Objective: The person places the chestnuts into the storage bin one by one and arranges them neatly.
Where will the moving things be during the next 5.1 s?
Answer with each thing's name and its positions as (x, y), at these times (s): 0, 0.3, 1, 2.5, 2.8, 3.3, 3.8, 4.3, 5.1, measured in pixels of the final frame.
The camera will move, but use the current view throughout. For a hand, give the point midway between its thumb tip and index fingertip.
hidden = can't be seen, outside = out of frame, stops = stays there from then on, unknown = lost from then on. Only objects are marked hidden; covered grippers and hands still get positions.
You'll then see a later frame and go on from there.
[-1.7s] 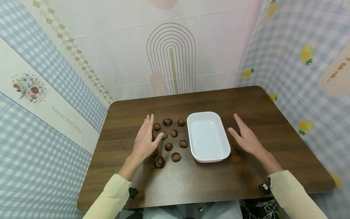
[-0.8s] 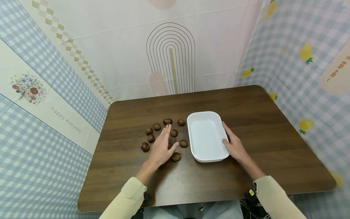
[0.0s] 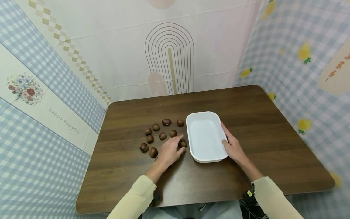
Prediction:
brown chestnut: (183, 144) (183, 144) (181, 140) (212, 137) (214, 141) (217, 148) (219, 151) (219, 153) (218, 154)
left hand: (185, 141) (186, 143) (183, 139) (214, 136) (216, 141) (219, 148) (221, 151) (222, 152) (207, 131)

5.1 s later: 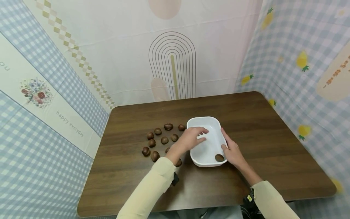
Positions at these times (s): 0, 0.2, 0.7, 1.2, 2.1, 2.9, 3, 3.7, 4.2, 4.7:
brown chestnut: (174, 137) (174, 137) (174, 137) (174, 137) (175, 138) (174, 136) (174, 135) (183, 125) (194, 125) (206, 131)
left hand: (208, 135) (195, 126) (178, 126) (176, 131) (177, 136) (178, 134) (178, 134) (186, 124) (197, 124) (208, 131)

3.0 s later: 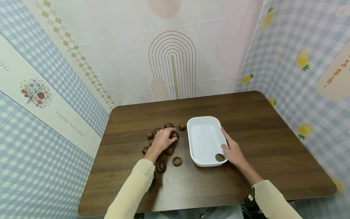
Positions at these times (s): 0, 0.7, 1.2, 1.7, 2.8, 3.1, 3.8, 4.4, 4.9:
brown chestnut: (174, 135) (183, 125) (194, 125) (206, 131) (217, 146) (218, 148) stops
left hand: (178, 133) (187, 124) (197, 123) (209, 130) (220, 144) (221, 146) (221, 146) (216, 138) (197, 123)

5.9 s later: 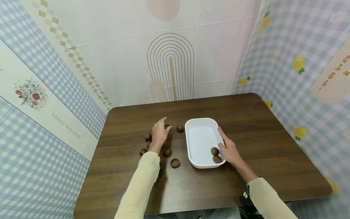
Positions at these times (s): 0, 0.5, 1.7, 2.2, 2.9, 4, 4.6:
brown chestnut: (167, 127) (167, 128) (169, 125) (174, 117) (189, 116) (207, 130) (210, 137)
left hand: (170, 121) (169, 124) (171, 123) (176, 116) (191, 115) (208, 129) (211, 135)

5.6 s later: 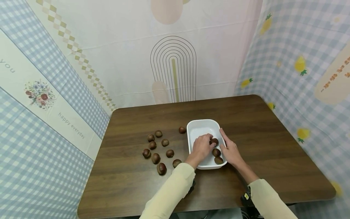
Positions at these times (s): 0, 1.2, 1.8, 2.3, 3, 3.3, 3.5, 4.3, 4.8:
left hand: (215, 140) (210, 131) (195, 123) (174, 122) (161, 128) stops

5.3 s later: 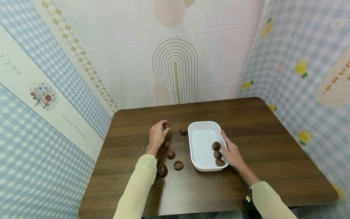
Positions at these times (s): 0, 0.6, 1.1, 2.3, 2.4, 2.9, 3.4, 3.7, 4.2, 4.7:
brown chestnut: (167, 127) (182, 122) (195, 124) (209, 131) (210, 131) (212, 135) (213, 137) stops
left hand: (170, 125) (185, 120) (198, 122) (211, 129) (212, 130) (214, 133) (215, 135) (216, 135) (215, 132) (204, 121)

